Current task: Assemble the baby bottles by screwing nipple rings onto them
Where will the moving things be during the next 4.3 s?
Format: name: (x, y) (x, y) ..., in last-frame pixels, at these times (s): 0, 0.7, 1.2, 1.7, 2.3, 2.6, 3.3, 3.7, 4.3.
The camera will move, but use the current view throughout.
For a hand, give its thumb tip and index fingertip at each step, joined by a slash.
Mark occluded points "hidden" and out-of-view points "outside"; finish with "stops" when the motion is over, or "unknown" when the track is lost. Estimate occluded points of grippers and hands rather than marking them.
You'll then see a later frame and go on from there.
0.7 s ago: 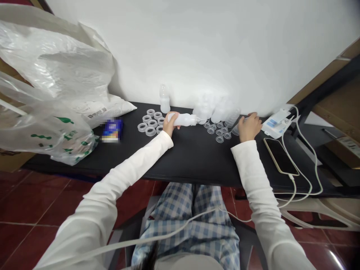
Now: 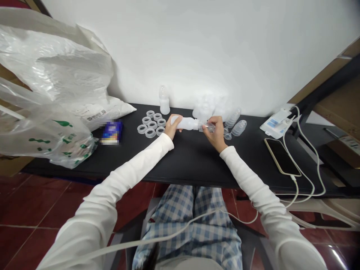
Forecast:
frosted baby bottle: (183, 123) (189, 127) (191, 128) (191, 126) (180, 111) (176, 106) stops
screw ring with fitted nipple: (196, 124) (201, 126) (204, 127) (202, 125) (181, 102) (176, 98) stops
clear dome cap: (210, 126) (205, 126) (207, 127) (206, 125) (181, 99) (176, 94) stops
translucent screw ring: (160, 131) (160, 131) (160, 131) (160, 131) (160, 131) (160, 131) (158, 129) (184, 133) (188, 123)
left hand: (183, 116)/(180, 119) (189, 116)/(185, 125) (195, 132)/(188, 122) (192, 132)/(192, 121) (182, 117)/(177, 113) (179, 111)/(172, 109) (171, 125)/(166, 122) (184, 137)/(185, 132) (187, 125)/(185, 121)
right hand: (202, 125)/(207, 123) (211, 123)/(206, 121) (212, 118)/(206, 122) (205, 120)/(205, 121) (206, 123)/(207, 124) (206, 128)/(206, 126) (206, 129)/(206, 125) (206, 128)/(206, 125) (198, 125)/(194, 123)

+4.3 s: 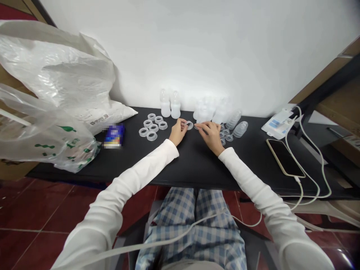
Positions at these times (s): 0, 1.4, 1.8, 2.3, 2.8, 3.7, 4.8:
translucent screw ring: (189, 125) (195, 130) (194, 131) (193, 132) (194, 133) (194, 133) (194, 129)
clear silicone nipple: (197, 127) (195, 131) (194, 132) (194, 133) (195, 135) (194, 134) (194, 130)
left hand: (188, 127)/(186, 123) (197, 130)/(191, 129) (196, 133)/(191, 130) (195, 131)/(191, 130) (196, 132)/(192, 132) (193, 134)/(192, 131) (194, 134)/(192, 128)
right hand: (199, 127)/(195, 125) (196, 129)/(196, 127) (195, 130)/(196, 130) (194, 131)/(197, 132) (193, 131)/(197, 133) (193, 132)/(196, 133) (193, 132)/(196, 129)

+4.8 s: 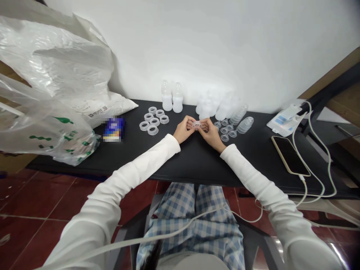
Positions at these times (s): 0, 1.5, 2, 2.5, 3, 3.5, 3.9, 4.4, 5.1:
translucent screw ring: (196, 124) (197, 126) (197, 126) (197, 127) (196, 126) (212, 119) (219, 116) (203, 118) (200, 123)
clear silicone nipple: (196, 125) (197, 127) (197, 127) (197, 127) (197, 123) (216, 121) (222, 118) (208, 118) (205, 123)
frosted baby bottle: (205, 110) (205, 110) (205, 110) (205, 110) (205, 110) (205, 110) (203, 110) (190, 118) (188, 123)
left hand: (197, 129)/(195, 123) (197, 128)/(193, 125) (198, 127)/(193, 124) (198, 130)/(193, 125) (198, 126)/(193, 122) (203, 121)/(197, 113) (206, 120)/(198, 114) (186, 125)/(186, 112) (182, 111)/(182, 120)
right hand: (196, 127)/(199, 124) (197, 124)/(200, 126) (197, 124)/(200, 125) (196, 126)/(199, 126) (199, 123)/(198, 121) (209, 118)/(215, 118) (216, 115)/(218, 111) (206, 121)/(206, 117) (205, 125)/(202, 126)

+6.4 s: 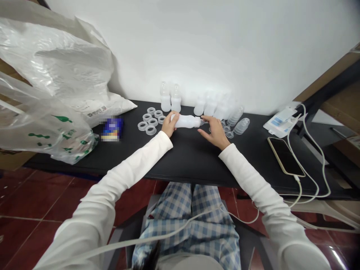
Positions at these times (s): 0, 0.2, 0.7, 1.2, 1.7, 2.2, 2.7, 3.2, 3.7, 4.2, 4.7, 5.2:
translucent screw ring: (198, 122) (198, 125) (203, 127) (196, 115) (197, 116) (197, 116) (199, 124) (204, 126) (212, 126) (185, 106) (174, 100) (170, 97)
clear silicone nipple: (202, 122) (202, 126) (207, 127) (201, 114) (202, 116) (202, 115) (204, 124) (208, 127) (195, 112) (185, 100) (174, 94) (169, 91)
frosted baby bottle: (184, 121) (184, 123) (188, 124) (181, 116) (182, 117) (182, 118) (185, 123) (191, 125) (199, 127) (183, 116) (174, 109) (170, 107)
clear dome cap: (245, 122) (245, 122) (245, 122) (245, 122) (244, 118) (227, 118) (210, 126) (208, 126) (215, 125) (185, 100) (174, 94) (169, 91)
left hand: (180, 113)/(180, 119) (182, 114)/(181, 119) (188, 125)/(185, 119) (177, 111)/(176, 114) (178, 111)/(177, 116) (179, 111)/(178, 116) (182, 113)/(182, 120) (187, 116)/(185, 123) (198, 134)/(196, 124) (186, 121)/(181, 117) (176, 113)/(171, 108) (173, 117)/(169, 113)
right hand: (198, 128)/(199, 119) (196, 130)/(197, 120) (199, 132)/(200, 122) (234, 110)/(238, 105) (236, 111)/(239, 104) (220, 115)/(224, 108) (203, 128)/(206, 122) (207, 123)/(206, 122) (216, 117)/(214, 120) (214, 117)/(212, 117) (212, 125)/(213, 126) (211, 130)/(210, 128)

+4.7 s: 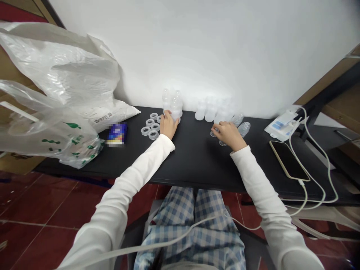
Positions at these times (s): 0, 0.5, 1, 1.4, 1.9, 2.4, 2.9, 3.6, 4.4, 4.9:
translucent screw ring: (165, 124) (165, 123) (189, 130) (190, 126) (196, 131) stops
clear silicone nipple: (213, 133) (213, 132) (206, 132) (199, 132) stops
left hand: (178, 118)/(173, 113) (174, 122)/(171, 118) (190, 132)/(190, 126) (191, 121)/(186, 124) (198, 124)/(196, 128) (200, 129)/(197, 127) (200, 130)/(196, 126) (201, 130)/(196, 130) (199, 132)/(196, 130) (198, 133)/(196, 130)
right hand: (213, 129)/(214, 130) (212, 134)/(211, 132) (208, 130)/(205, 130) (201, 129)/(197, 128) (200, 130)/(198, 129) (200, 129)/(200, 125) (199, 129)/(198, 127) (197, 130)/(200, 129) stops

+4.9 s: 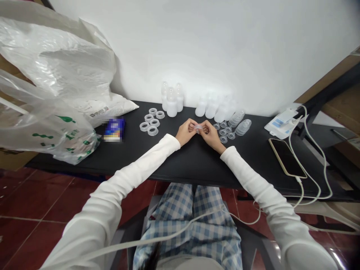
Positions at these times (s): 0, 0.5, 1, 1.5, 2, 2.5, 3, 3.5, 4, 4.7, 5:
translucent screw ring: (198, 128) (198, 128) (198, 127) (198, 125) (198, 127) (198, 128) (199, 128) (195, 126) (210, 119) (208, 117) (203, 120)
clear silicone nipple: (198, 130) (198, 128) (198, 127) (198, 126) (198, 128) (198, 129) (199, 127) (197, 123) (214, 121) (213, 118) (208, 120)
frosted baby bottle: (201, 107) (201, 107) (201, 107) (201, 107) (201, 107) (201, 107) (201, 107) (201, 107) (201, 107) (191, 119) (189, 120)
left hand: (198, 129)/(196, 126) (198, 128)/(195, 125) (197, 131)/(195, 126) (199, 128)/(195, 124) (200, 125)/(195, 126) (200, 126)/(196, 126) (199, 129)/(195, 125) (197, 126)/(191, 123) (199, 115)/(195, 107) (191, 127)/(188, 117) (191, 129)/(182, 111)
right hand: (196, 127)/(199, 128) (197, 127)/(198, 127) (196, 128)/(199, 125) (199, 125)/(199, 123) (199, 125)/(199, 125) (198, 125)/(201, 127) (197, 127)/(202, 126) (201, 125)/(199, 122) (208, 121)/(214, 118) (210, 119)/(213, 116) (207, 123)/(208, 119)

